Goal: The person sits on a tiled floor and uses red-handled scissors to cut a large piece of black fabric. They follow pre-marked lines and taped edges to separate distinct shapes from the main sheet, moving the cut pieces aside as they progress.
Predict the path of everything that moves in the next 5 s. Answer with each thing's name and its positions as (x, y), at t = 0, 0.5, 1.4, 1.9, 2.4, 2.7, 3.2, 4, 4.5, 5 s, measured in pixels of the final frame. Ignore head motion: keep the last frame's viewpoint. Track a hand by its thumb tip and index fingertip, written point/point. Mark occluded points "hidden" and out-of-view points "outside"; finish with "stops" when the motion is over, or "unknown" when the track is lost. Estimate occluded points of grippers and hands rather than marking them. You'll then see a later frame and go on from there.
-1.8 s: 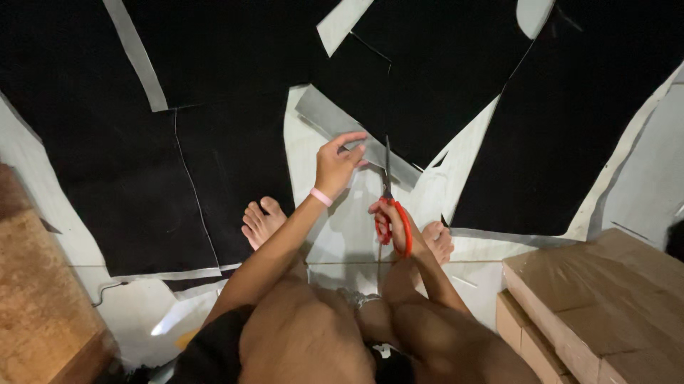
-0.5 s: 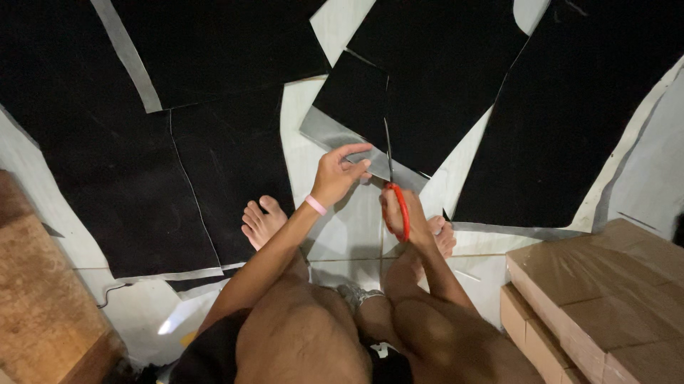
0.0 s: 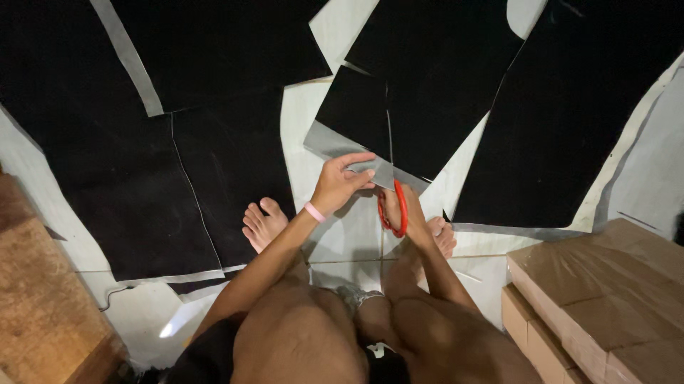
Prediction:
red-handled scissors: (393, 187) (392, 179) (395, 220) (434, 220) (434, 211) (441, 210) (427, 243) (436, 194) (426, 197) (423, 198)
black fabric panel with curved notch: (440, 73) (437, 71) (439, 74) (439, 74) (416, 75) (369, 112) (370, 106) (367, 106) (359, 126) (361, 133)
gray-backed fabric offcut: (349, 123) (353, 130) (206, 152) (269, 11) stops
small gray and black fabric scrap: hidden hidden (418, 177) (418, 177) (393, 179) (461, 157) (462, 152) (465, 136) (459, 133) (458, 131)
left hand: (371, 174)/(374, 158) (373, 180)/(376, 162) (239, 159)/(230, 147) (391, 101)/(355, 46) (355, 54)/(337, 49) (340, 182)/(339, 168) (378, 193)/(387, 171) (416, 154)/(413, 138) (416, 167)/(406, 148) (418, 169)/(405, 149)
right hand: (387, 183)/(387, 208) (385, 180)/(387, 203) (389, 224)/(399, 242) (424, 223)/(420, 231) (428, 217)/(423, 224) (434, 214)/(425, 221) (426, 240)/(415, 247) (429, 198)/(423, 209) (420, 198)/(409, 206) (417, 198)/(411, 212)

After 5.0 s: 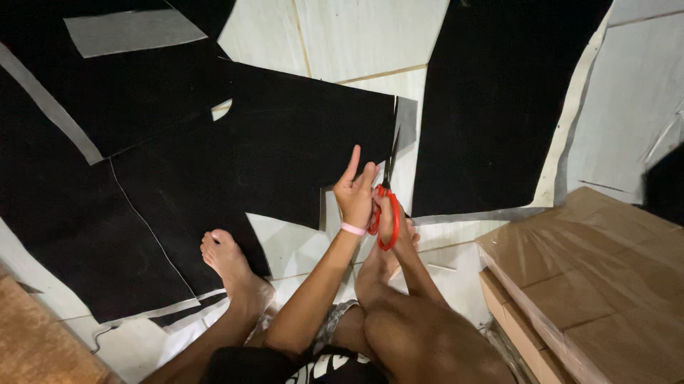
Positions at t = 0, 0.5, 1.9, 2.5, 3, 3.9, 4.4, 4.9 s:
red-handled scissors: (386, 192) (391, 196) (397, 200) (396, 198) (398, 198) (415, 209) (395, 194) (396, 185)
black fabric panel with curved notch: (305, 139) (305, 140) (305, 137) (312, 135) (313, 136) (310, 128) (301, 86) (300, 92)
small gray and black fabric scrap: (406, 121) (408, 120) (415, 144) (416, 151) (418, 152) (424, 163) (418, 149) (412, 156)
left hand: (373, 165)/(358, 146) (373, 167)/(359, 147) (376, 181)/(361, 154) (377, 185)/(362, 158) (375, 187)/(361, 160) (373, 193)/(366, 163) (376, 162)/(365, 144) (374, 164)/(367, 147)
right hand: (379, 193)/(376, 208) (386, 200)/(385, 212) (392, 203)/(382, 208) (391, 201)/(391, 215) (389, 199)/(394, 216) (410, 219)/(408, 227) (392, 205)/(388, 217) (391, 192)/(390, 208)

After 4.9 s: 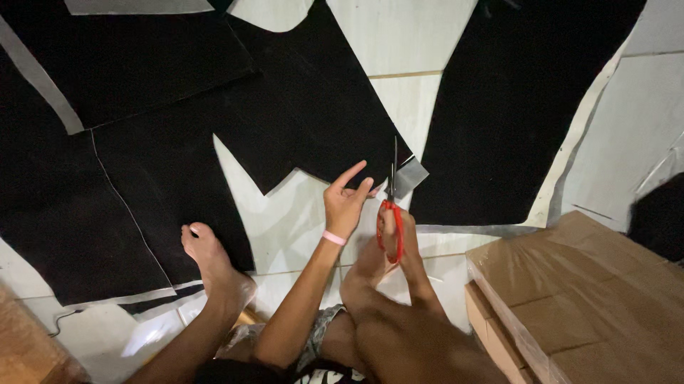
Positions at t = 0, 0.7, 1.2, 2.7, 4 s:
red-handled scissors: (391, 203) (396, 196) (395, 185) (418, 169) (434, 172)
black fabric panel with curved notch: (305, 107) (298, 114) (293, 114) (307, 82) (317, 55)
small gray and black fabric scrap: (409, 176) (408, 180) (406, 176) (377, 182) (377, 182)
left hand: (371, 182)/(366, 163) (364, 191)/(359, 171) (361, 195)/(357, 175) (326, 146)/(320, 133) (355, 121)/(346, 105)
right hand: (386, 209)/(384, 225) (392, 202)/(393, 214) (392, 191)/(393, 201) (412, 175)/(413, 195) (427, 177)/(422, 192)

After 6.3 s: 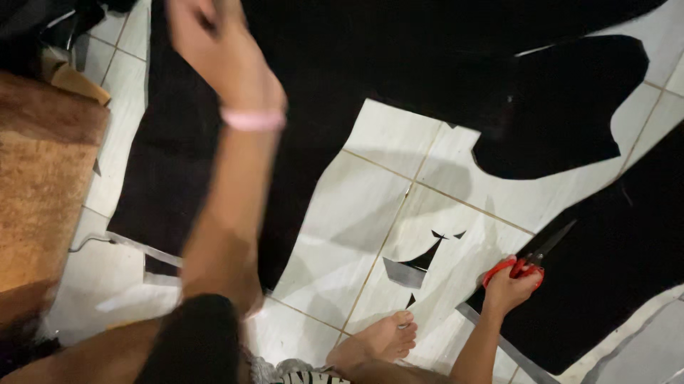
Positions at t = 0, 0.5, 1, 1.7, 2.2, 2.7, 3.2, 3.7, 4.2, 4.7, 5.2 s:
red-handled scissors: (527, 261) (529, 286) (546, 292) (475, 307) (445, 286) (440, 278) (439, 279) (438, 278) (441, 280) (441, 281) (427, 298)
black fabric panel with gray edge: (417, 53) (444, 204) (461, 202) (467, 185) (465, 186) (462, 185) (462, 185) (459, 186) (459, 185) (454, 191) (459, 181)
left hand: outside (437, 243)/(432, 243) (408, 171)/(397, 160) (446, 240)/(445, 228) (451, 236)/(447, 222) (449, 237)/(443, 221) (447, 237)/(443, 221) (446, 237)/(441, 220) (446, 238)/(441, 220) (440, 251)/(437, 232) (433, 240)/(436, 221)
right hand: (511, 258)/(520, 266) (519, 278)/(525, 278) (528, 278)/(527, 284) (472, 304)/(453, 315) (438, 284)/(423, 287) (433, 276)/(418, 279) (432, 277)/(418, 282) (432, 275)/(418, 282) (433, 285)/(428, 292) (437, 282)/(430, 296) (429, 300)/(416, 310)

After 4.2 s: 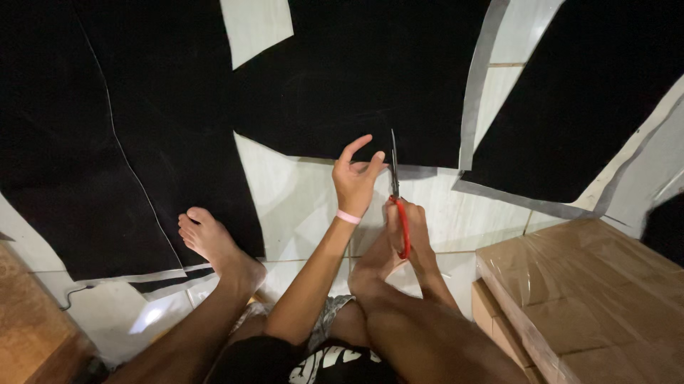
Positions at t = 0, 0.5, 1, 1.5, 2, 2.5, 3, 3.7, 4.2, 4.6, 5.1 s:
red-handled scissors: (398, 198) (398, 200) (394, 220) (412, 229) (379, 210) (368, 206) (363, 203) (376, 190) (375, 187) (377, 192) (383, 190)
black fabric panel with gray edge: (369, 91) (367, 101) (365, 87) (318, 51) (332, 51) (366, 61) (353, 59) (352, 62) (363, 71) (360, 73) (373, 77)
left hand: (381, 156)/(370, 137) (381, 173)/(371, 153) (368, 166)/(363, 143) (278, 120)/(241, 105) (303, 98)/(240, 89) (311, 122)/(255, 93) (325, 149)/(290, 129) (328, 141)/(321, 127) (333, 153)/(326, 137) (311, 142)/(295, 122) (323, 157)/(314, 138)
right hand: (391, 208)/(391, 216) (394, 204)/(393, 220) (395, 222)/(388, 237) (402, 244)/(394, 219) (369, 208)/(368, 226) (362, 203)/(365, 226) (360, 204)/(356, 224) (371, 193)/(375, 212) (372, 195)/(380, 211) (373, 201)/(382, 212) (373, 195)/(387, 207)

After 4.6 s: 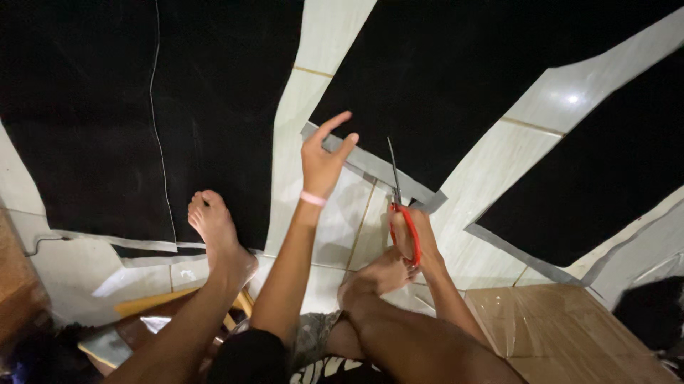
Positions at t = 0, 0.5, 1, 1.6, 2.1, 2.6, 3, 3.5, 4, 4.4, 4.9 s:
red-handled scissors: (400, 206) (405, 205) (403, 209) (402, 185) (395, 183) (447, 224) (460, 214) (436, 219) stops
black fabric panel with gray edge: (427, 87) (438, 94) (433, 93) (427, 94) (431, 99) (434, 75) (407, 66) (358, 154) (353, 153) (356, 152) (355, 161)
black offcut with gray edge: hidden (361, 138) (360, 144) (360, 148) (348, 153) hidden hidden hidden hidden hidden hidden
left hand: (358, 138)/(349, 114) (366, 156)/(361, 136) (369, 174)/(361, 152) (367, 178)/(358, 156) (354, 180)/(347, 158) (371, 107)/(332, 66) (357, 69)/(333, 57) (335, 202)/(327, 194) (411, 222)/(402, 195) (423, 185)/(419, 169) (424, 194)/(415, 173)
right hand: (394, 213)/(398, 226) (395, 207)/(403, 223) (396, 201)/(394, 209) (391, 194)/(394, 198) (389, 191)/(396, 198) (440, 226)/(432, 242) (448, 218)/(440, 227) (427, 222)/(417, 224) (427, 219)/(419, 235) (426, 224)/(419, 233) (424, 227)/(415, 233)

